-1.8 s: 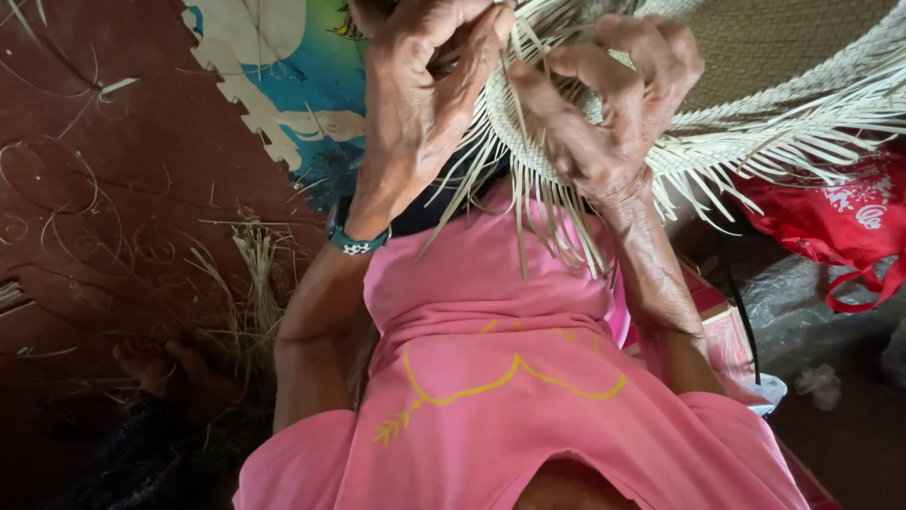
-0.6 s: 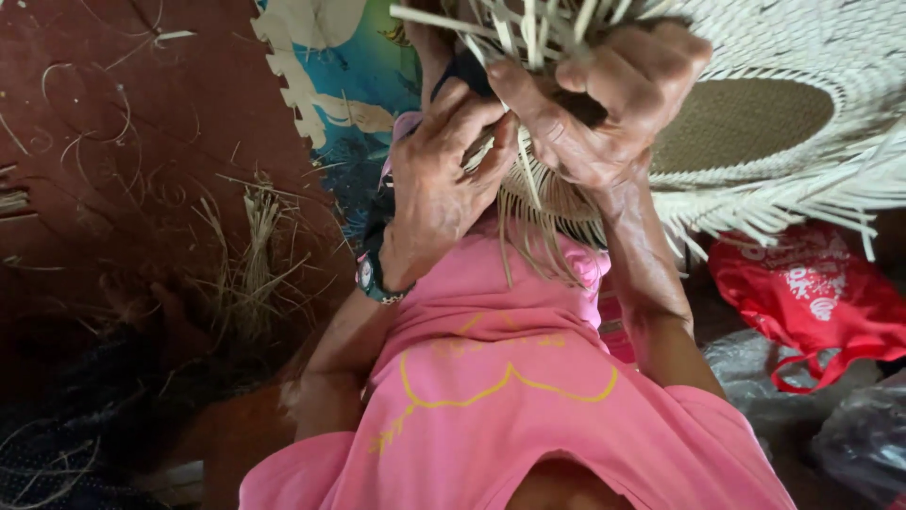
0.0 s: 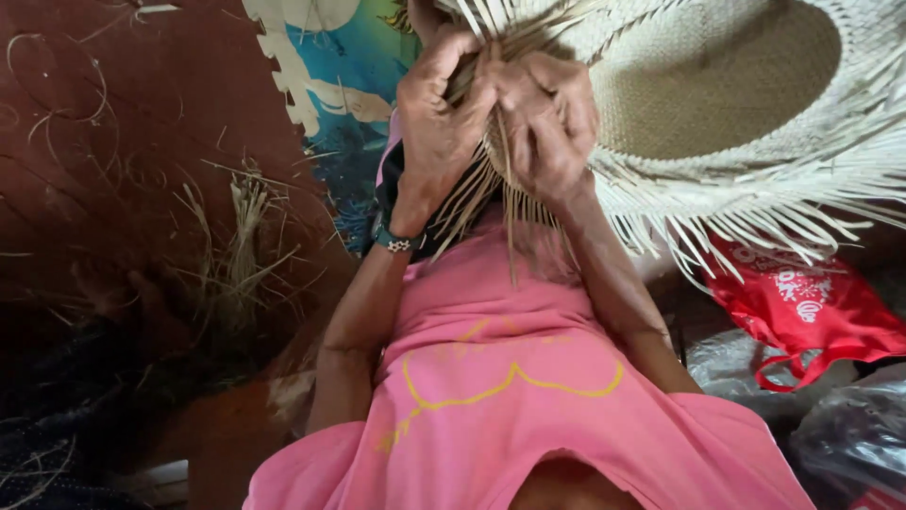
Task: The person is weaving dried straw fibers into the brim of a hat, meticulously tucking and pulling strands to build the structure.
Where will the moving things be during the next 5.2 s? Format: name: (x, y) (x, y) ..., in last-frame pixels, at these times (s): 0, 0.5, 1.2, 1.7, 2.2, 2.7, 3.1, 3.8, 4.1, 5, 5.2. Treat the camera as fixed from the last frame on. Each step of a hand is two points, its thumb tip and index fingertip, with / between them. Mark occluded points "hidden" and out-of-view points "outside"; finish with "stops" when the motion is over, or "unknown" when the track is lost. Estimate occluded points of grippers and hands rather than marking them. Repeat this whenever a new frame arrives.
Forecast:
woven straw hat: (708, 88) (716, 80) (719, 77) (701, 69) (683, 50) (698, 42) (672, 52) (676, 52) (678, 44) (693, 4) (696, 12)
left hand: (498, 61)/(493, 52) (491, 72)/(484, 42) (489, 73)/(486, 45) (481, 57)/(475, 39) (484, 50)/(475, 60) (462, 63)/(465, 60) (451, 91)/(443, 83) (416, 109)/(408, 107) (343, 94)/(340, 87) (478, 22)/(471, 21) (466, 26)/(464, 29)
right hand: (521, 83)/(511, 81) (504, 57)/(515, 20) (500, 30)/(496, 24) (497, 152)/(495, 150) (518, 215)/(531, 193) (471, 83)/(470, 80) (463, 75)/(485, 61) (489, 55)/(500, 61) (482, 60)/(495, 61) (480, 52)/(480, 46) (458, 67)/(439, 72)

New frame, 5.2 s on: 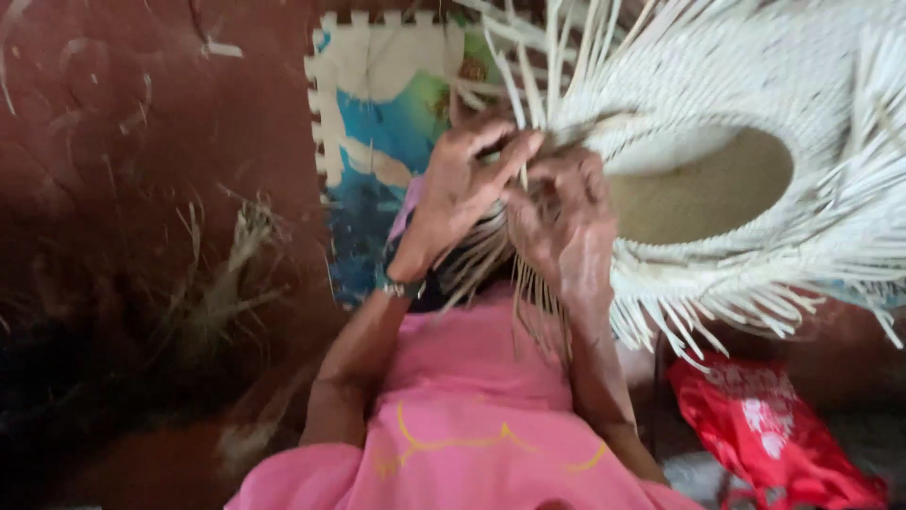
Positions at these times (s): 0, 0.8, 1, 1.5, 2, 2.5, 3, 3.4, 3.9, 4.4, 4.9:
woven straw hat: (694, 184) (686, 203) (681, 217) (672, 214) (673, 211) (672, 206) (671, 204) (668, 205) (675, 207) (668, 203) (662, 208)
left hand: (538, 149)/(533, 149) (538, 161)/(525, 169) (542, 166)/(523, 182) (541, 164)/(528, 177) (535, 159)/(530, 171) (536, 156)/(528, 167) (537, 154)/(526, 166) (536, 159)/(523, 169) stops
right hand: (517, 171)/(505, 171) (561, 203)/(580, 181) (534, 189)/(539, 182) (526, 174)/(517, 184) (524, 178)/(519, 186) (522, 172)/(521, 180) (519, 171)/(516, 175) (521, 179)/(525, 180) (523, 181)/(527, 185) (515, 184)/(520, 187) (518, 184)/(519, 188)

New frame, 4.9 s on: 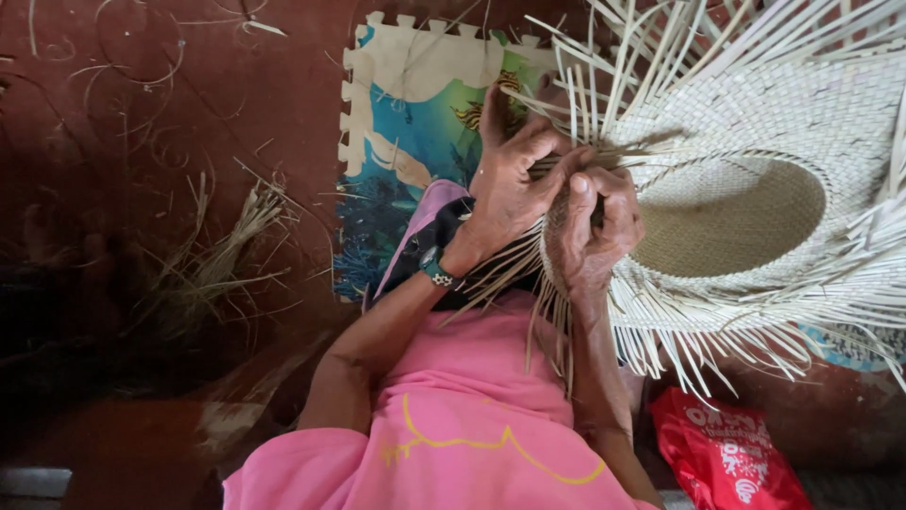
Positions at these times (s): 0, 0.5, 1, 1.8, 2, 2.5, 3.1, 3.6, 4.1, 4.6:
left hand: (587, 155)/(571, 164) (588, 157)/(573, 165) (585, 156)/(570, 162) (585, 156)/(571, 161) (586, 156)/(569, 161) (583, 164)/(577, 159) (586, 163)/(585, 139) (584, 161)/(573, 140) (587, 152)/(579, 155) (585, 155)/(559, 153)
right hand: (577, 173)/(576, 178) (577, 175)/(576, 178) (572, 176)/(574, 179) (572, 176)/(576, 177) (573, 176)/(578, 178) (579, 178)/(582, 182) (607, 165)/(604, 144) (584, 158)/(590, 150) (597, 171)/(611, 156) (589, 176)/(596, 152)

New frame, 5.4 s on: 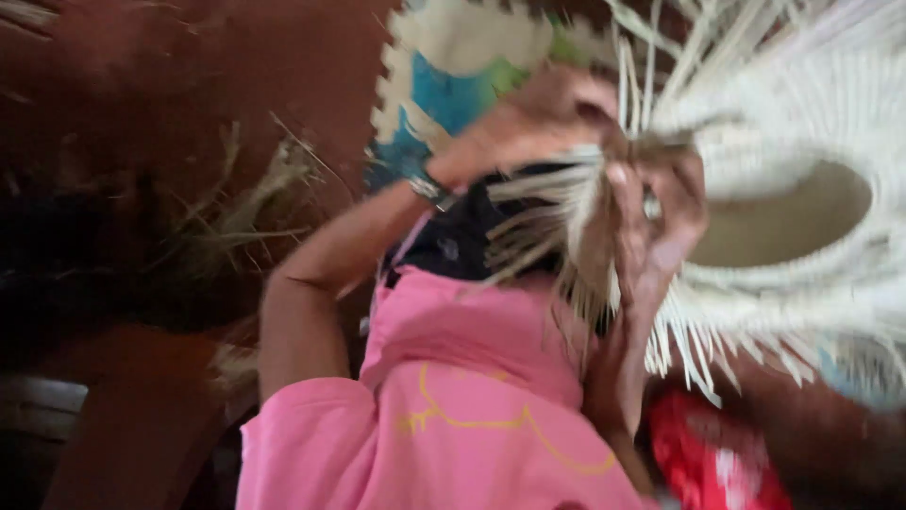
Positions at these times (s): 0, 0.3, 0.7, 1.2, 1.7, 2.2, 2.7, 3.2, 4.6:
woven straw hat: (767, 213) (770, 203) (778, 200) (774, 203) (752, 193) (779, 197) (781, 199) (772, 200) (774, 208)
left hand: (606, 138)/(610, 134) (592, 138)/(597, 138) (601, 124)/(597, 130) (606, 137)/(610, 133) (609, 129)/(606, 125) (606, 142)/(615, 127) (603, 140)/(612, 126) (617, 142)/(610, 140) (629, 141)/(606, 147)
right hand: (604, 164)/(614, 173) (585, 156)/(601, 163) (612, 151)/(619, 165) (642, 136)/(646, 139) (746, 149)/(804, 125) (627, 133)/(639, 105) (622, 128)/(624, 113) (647, 119)/(634, 122) (639, 103)/(645, 106)

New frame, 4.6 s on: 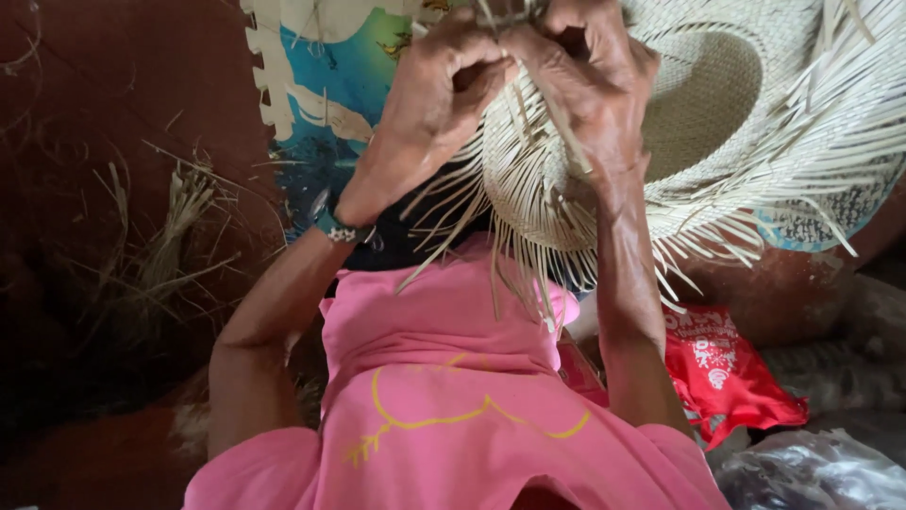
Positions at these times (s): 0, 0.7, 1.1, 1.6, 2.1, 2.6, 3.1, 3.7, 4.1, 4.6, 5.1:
woven straw hat: (679, 106) (677, 108) (677, 98) (684, 108) (676, 97) (668, 101) stops
left hand: (514, 73)/(492, 86) (506, 86)/(520, 65) (521, 70)/(512, 66) (526, 83)/(516, 78) (520, 72)/(509, 59) (510, 59)/(494, 63) (497, 56)/(473, 61) (478, 60)/(472, 60) (492, 80)/(484, 78) (488, 72)/(486, 60) (482, 81)/(484, 63)
right hand: (514, 25)/(519, 28) (530, 76)/(527, 52) (521, 124)/(541, 88) (535, 89)/(530, 79) (529, 71)/(513, 52) (487, 152)/(488, 149) (498, 107)/(497, 93) (494, 80)/(509, 89) (504, 67)/(517, 68) (505, 72)/(512, 33) (496, 60)/(492, 63)

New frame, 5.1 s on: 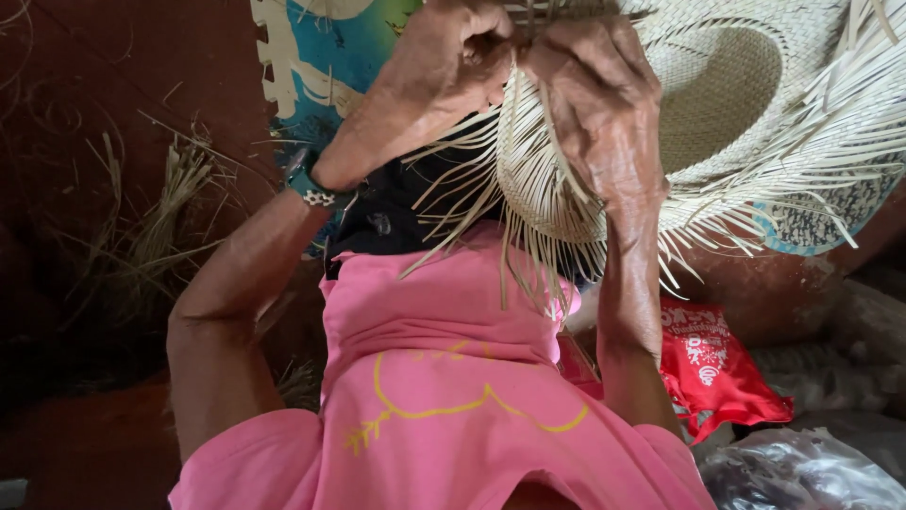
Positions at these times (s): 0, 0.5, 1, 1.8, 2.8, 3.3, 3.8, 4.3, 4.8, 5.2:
woven straw hat: (697, 102) (695, 105) (697, 101) (713, 98) (717, 106) (721, 111) (729, 112) (720, 117) (715, 115) (715, 110)
left hand: (510, 71)/(513, 52) (525, 67)/(523, 70) (533, 62)/(523, 62) (541, 53)/(544, 33) (544, 43)/(526, 62) (551, 55)/(537, 45) (551, 56)/(534, 51) (523, 54)/(499, 56) (523, 70)/(509, 62) (518, 66)/(516, 58)
right hand: (526, 50)/(522, 53) (539, 36)/(553, 29) (531, 76)/(539, 53) (549, 43)/outside (546, 67)/(550, 58) (560, 56)/(568, 8) (559, 58)/(563, 58) (547, 64)/(569, 32) (536, 108)/(545, 92) (521, 97)/(547, 91)

